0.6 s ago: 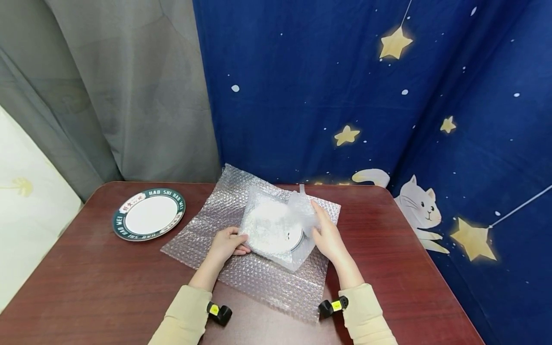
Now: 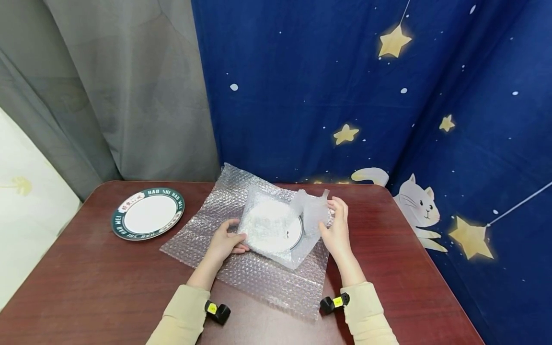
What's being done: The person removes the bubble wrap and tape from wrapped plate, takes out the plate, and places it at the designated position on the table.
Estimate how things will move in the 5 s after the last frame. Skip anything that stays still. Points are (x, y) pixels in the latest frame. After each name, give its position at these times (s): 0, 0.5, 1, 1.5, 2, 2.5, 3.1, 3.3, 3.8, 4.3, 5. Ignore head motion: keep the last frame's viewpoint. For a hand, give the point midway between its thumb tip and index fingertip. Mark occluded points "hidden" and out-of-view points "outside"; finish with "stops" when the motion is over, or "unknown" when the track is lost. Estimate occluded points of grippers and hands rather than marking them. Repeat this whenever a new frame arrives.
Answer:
left hand: (237, 228) (238, 229) (238, 229) (238, 230) (237, 232) (237, 232) (234, 229) (234, 231) (234, 238) (235, 242) (234, 246)
right hand: (321, 213) (328, 214) (329, 217) (330, 218) (327, 219) (325, 223) (320, 221) (317, 221) (316, 222) (318, 225) (319, 227)

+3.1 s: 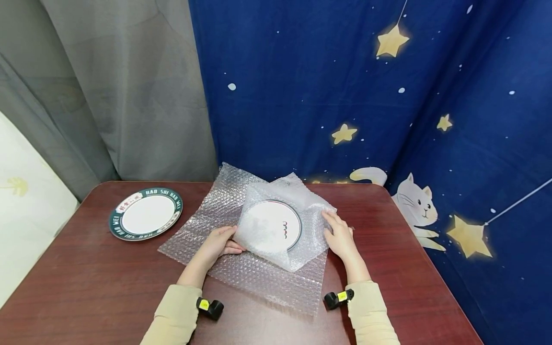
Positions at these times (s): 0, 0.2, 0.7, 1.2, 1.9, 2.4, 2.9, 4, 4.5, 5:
clear bubble wrap sheet: (280, 225) (280, 225) (280, 224) (278, 222) (274, 228) (273, 225) (267, 230) stops
left hand: (232, 229) (233, 231) (232, 238) (233, 242) (232, 246) (218, 234) (195, 226) (215, 233) (219, 236) (219, 237)
right hand: (318, 221) (316, 221) (315, 221) (316, 224) (318, 227) (318, 227) (318, 227) (318, 230) stops

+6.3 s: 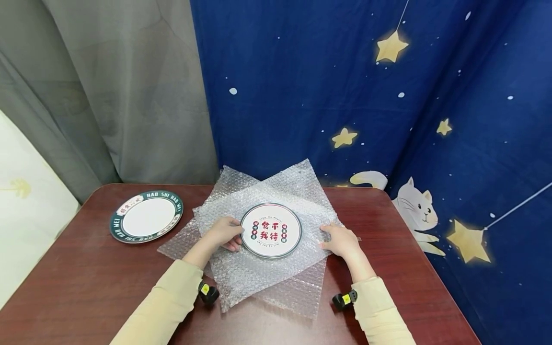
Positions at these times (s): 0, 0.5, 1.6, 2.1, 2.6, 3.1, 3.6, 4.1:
white plate with red Chinese characters: (271, 231) (271, 231) (270, 230) (269, 228) (263, 223) (256, 218) (248, 215) (239, 214)
left hand: (236, 228) (238, 230) (237, 232) (236, 232) (229, 228) (222, 225) (213, 224) (204, 223)

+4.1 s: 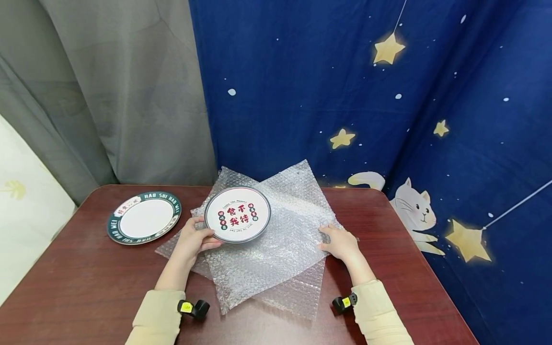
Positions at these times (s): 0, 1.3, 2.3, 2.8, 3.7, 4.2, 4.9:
white plate with red Chinese characters: (238, 215) (207, 208) (177, 206) (165, 205) (145, 209) (139, 212) (138, 216)
left hand: (202, 224) (171, 222) (145, 223) (133, 224) (114, 231) (109, 235) (109, 239)

